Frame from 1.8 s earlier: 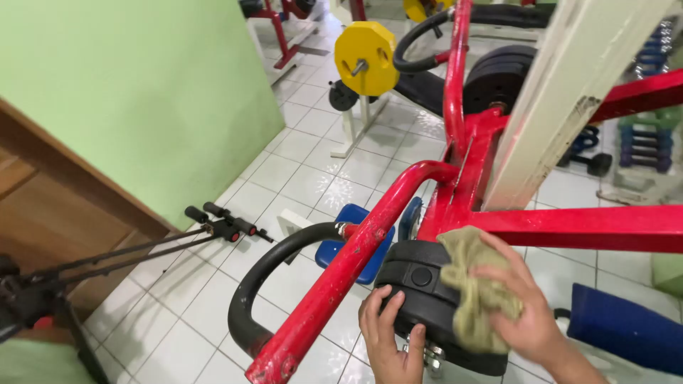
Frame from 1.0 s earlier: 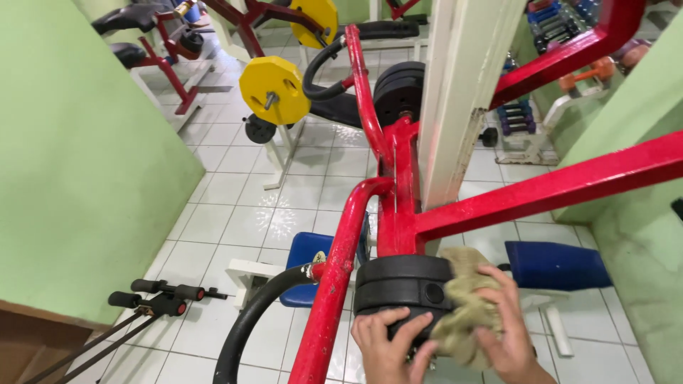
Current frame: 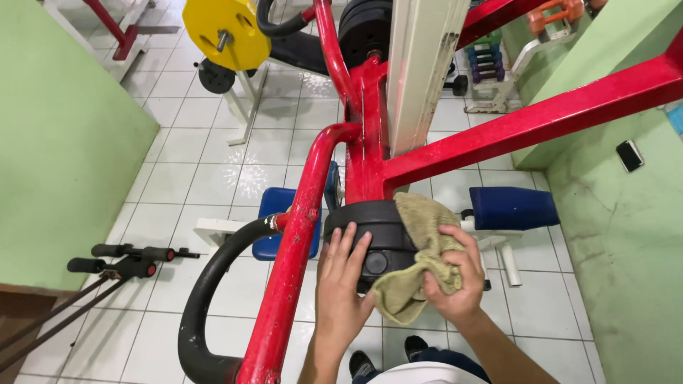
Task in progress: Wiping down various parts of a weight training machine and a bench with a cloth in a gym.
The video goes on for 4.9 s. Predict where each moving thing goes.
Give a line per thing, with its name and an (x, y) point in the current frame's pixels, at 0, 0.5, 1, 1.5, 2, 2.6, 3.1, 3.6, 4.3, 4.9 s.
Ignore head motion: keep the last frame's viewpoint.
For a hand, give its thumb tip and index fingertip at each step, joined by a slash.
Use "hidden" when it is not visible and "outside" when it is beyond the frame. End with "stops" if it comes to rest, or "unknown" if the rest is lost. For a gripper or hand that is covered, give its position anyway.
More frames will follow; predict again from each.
olive green cloth: (423, 259) (405, 254) (398, 245) (423, 257) (443, 252) (411, 248) (406, 247) (445, 251) (453, 273) (456, 255)
stack of black weight plates: (376, 245) (370, 252) (363, 250) (371, 241) (382, 245) (374, 241) (378, 245) (384, 245) (394, 247) (387, 242)
left hand: (371, 294)/(369, 236) (383, 289)/(350, 236) (361, 287)/(353, 235) (385, 280)/(354, 230) (386, 284)/(355, 233) (383, 281)/(353, 236) (383, 270)/(351, 232) (353, 263)/(337, 228) (398, 255)/(382, 225) (357, 259)/(336, 226)
right hand: (422, 275)/(439, 265) (404, 288)/(409, 259) (382, 288)/(402, 259) (421, 284)/(432, 245) (439, 252)/(445, 240) (406, 285)/(431, 263) (400, 290)/(394, 243) (438, 265)/(443, 246) (444, 293)/(451, 227) (432, 260)/(435, 222)

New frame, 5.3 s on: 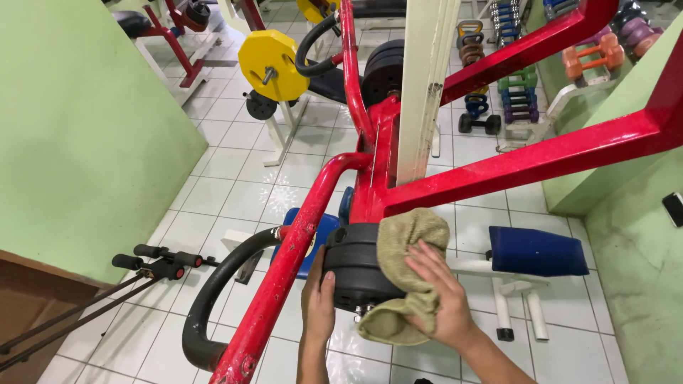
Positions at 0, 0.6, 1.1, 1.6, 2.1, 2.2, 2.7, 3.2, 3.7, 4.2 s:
olive green cloth: (408, 272) (408, 275) (403, 274) (428, 286) (416, 275) (431, 270) (408, 275) (409, 272) (445, 279) (433, 278)
stack of black weight plates: (367, 267) (368, 270) (366, 268) (376, 267) (370, 267) (372, 270) (369, 265) (371, 266) (381, 269) (376, 269)
left hand: (330, 273)/(325, 249) (347, 282)/(339, 254) (331, 276)/(329, 249) (376, 281)/(357, 244) (346, 281)/(343, 255) (335, 276)/(331, 252) (332, 273)/(327, 249) (358, 279)/(345, 250) (357, 274)/(343, 244) (383, 274)/(378, 245)
right hand: (391, 315)/(404, 260) (404, 310)/(405, 264) (376, 312)/(387, 252) (411, 310)/(432, 266) (410, 295)/(409, 258) (418, 276)/(420, 238) (395, 305)/(401, 260) (391, 320)/(391, 273) (426, 274)/(431, 239) (428, 300)/(424, 259)

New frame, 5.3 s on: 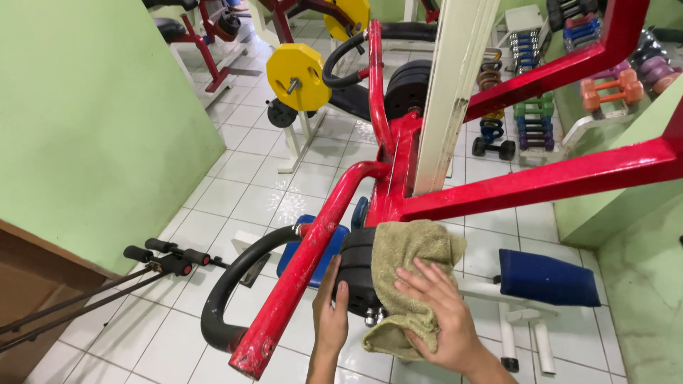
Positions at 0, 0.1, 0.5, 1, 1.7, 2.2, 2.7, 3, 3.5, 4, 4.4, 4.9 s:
olive green cloth: (411, 279) (411, 277) (443, 288) (435, 282) (455, 306) (421, 288) (432, 292) (458, 303) (438, 293) (430, 288) (448, 302) (441, 284)
stack of black weight plates: (376, 271) (374, 269) (387, 273) (383, 276) (388, 275) (378, 273) (380, 275) (393, 279) (381, 278) (376, 272) (384, 283) (386, 281)
left hand: (344, 282)/(340, 261) (345, 281)/(341, 261) (378, 288)/(364, 255) (348, 284)/(341, 258) (368, 280)/(348, 249) (350, 284)/(348, 256) (334, 275)/(336, 253) (366, 277)/(356, 247) (331, 281)/(336, 258) (328, 280)/(329, 260) (356, 286)/(344, 256) (357, 284)/(355, 253)
right hand: (402, 328)/(394, 286) (393, 324)/(399, 278) (440, 314)/(440, 274) (433, 299)/(428, 264) (436, 306)/(436, 276) (413, 297)/(409, 268) (420, 324)/(422, 287) (450, 305)/(450, 272) (441, 303)/(433, 278) (422, 313)/(417, 282) (464, 302)/(441, 269) (424, 274)/(421, 237)

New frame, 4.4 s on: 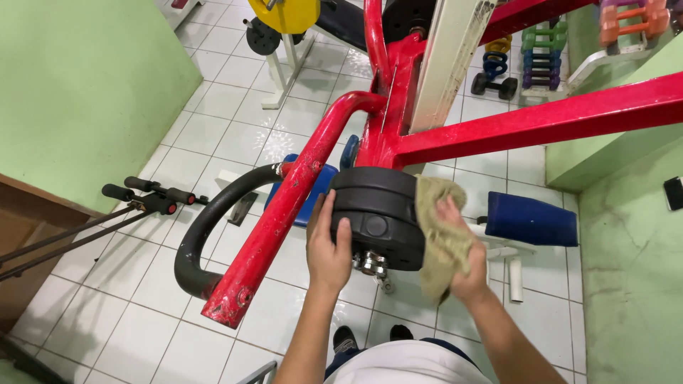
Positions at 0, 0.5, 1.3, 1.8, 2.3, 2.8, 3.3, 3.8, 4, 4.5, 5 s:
olive green cloth: (442, 237) (436, 218) (440, 239) (424, 231) (418, 240) (423, 207) (440, 225) (413, 236) (447, 220) (440, 229) (402, 225)
stack of black weight plates: (376, 218) (379, 215) (383, 216) (372, 213) (367, 209) (371, 215) (373, 217) (375, 210) (377, 214) (376, 210) (369, 202)
left hand: (346, 220)/(333, 190) (347, 218)/(345, 186) (373, 213)/(363, 179) (340, 238)/(330, 205) (342, 236)/(320, 208) (343, 235)/(321, 204) (356, 239)/(330, 201) (372, 240)/(350, 199) (365, 239)/(328, 189) (368, 241)/(330, 185) (377, 243)/(342, 184)
right hand: (460, 237)/(437, 203) (419, 208)/(419, 169) (442, 231)/(430, 199) (415, 256)/(408, 217) (418, 288)/(409, 262) (411, 196)/(421, 153) (427, 217)/(427, 184) (409, 255)/(406, 203) (436, 218)/(433, 183) (432, 236)/(445, 185) (402, 273)/(396, 215)

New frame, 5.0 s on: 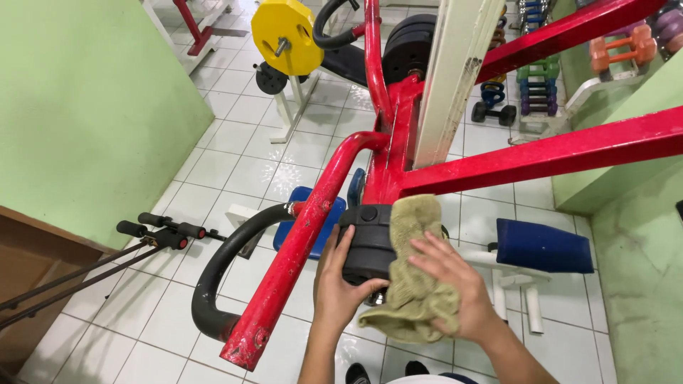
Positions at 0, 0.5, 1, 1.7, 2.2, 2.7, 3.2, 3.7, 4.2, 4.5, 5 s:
olive green cloth: (412, 271) (416, 274) (427, 260) (446, 256) (447, 260) (421, 278) (435, 277) (443, 250) (437, 265) (452, 263) (440, 250)
left hand: (387, 287)/(351, 228) (398, 281)/(376, 229) (372, 283)/(339, 232) (387, 291)/(360, 234) (384, 290)/(362, 236) (372, 273)/(335, 226) (391, 288)/(359, 232) (369, 281)/(326, 242) (370, 277)/(330, 235) (390, 283)/(355, 229) (371, 283)/(332, 234)
right hand: (415, 320)/(406, 260) (417, 314)/(406, 264) (428, 261)/(431, 214) (446, 249)/(452, 225) (443, 256)/(452, 227) (416, 306)/(427, 246) (430, 271)/(450, 238) (436, 245)/(447, 216) (433, 266)/(437, 230) (452, 264)/(457, 235) (437, 247)/(432, 214)

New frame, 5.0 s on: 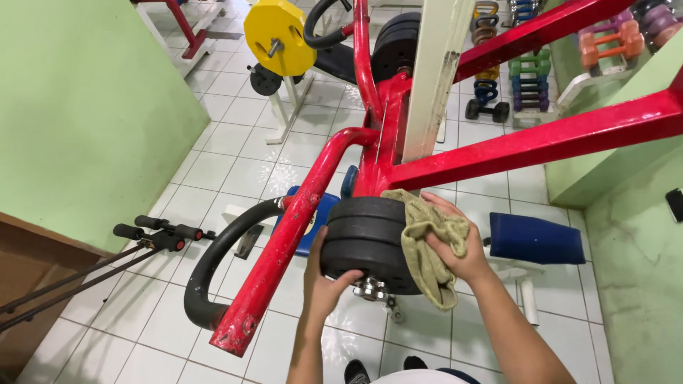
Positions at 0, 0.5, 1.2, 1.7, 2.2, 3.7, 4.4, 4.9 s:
olive green cloth: (430, 241) (428, 256) (420, 258) (407, 261) (401, 255) (369, 253) (360, 275) (398, 257)
stack of black weight plates: (370, 243) (371, 238) (373, 241) (366, 241) (362, 237) (363, 241) (386, 246) (367, 239)
left hand: (363, 276)/(324, 229) (366, 273)/(329, 227) (379, 278)/(348, 231) (371, 274)/(325, 224) (368, 273)/(322, 225) (420, 295)/(397, 246) (371, 306)/(353, 274) (426, 292)/(419, 245)
right hand: (427, 238)/(422, 206) (422, 260)/(431, 227) (420, 262)/(424, 224) (398, 287)/(406, 241) (399, 252)/(412, 214) (390, 246)/(389, 219) (400, 293)/(414, 229) (402, 308)/(445, 238)

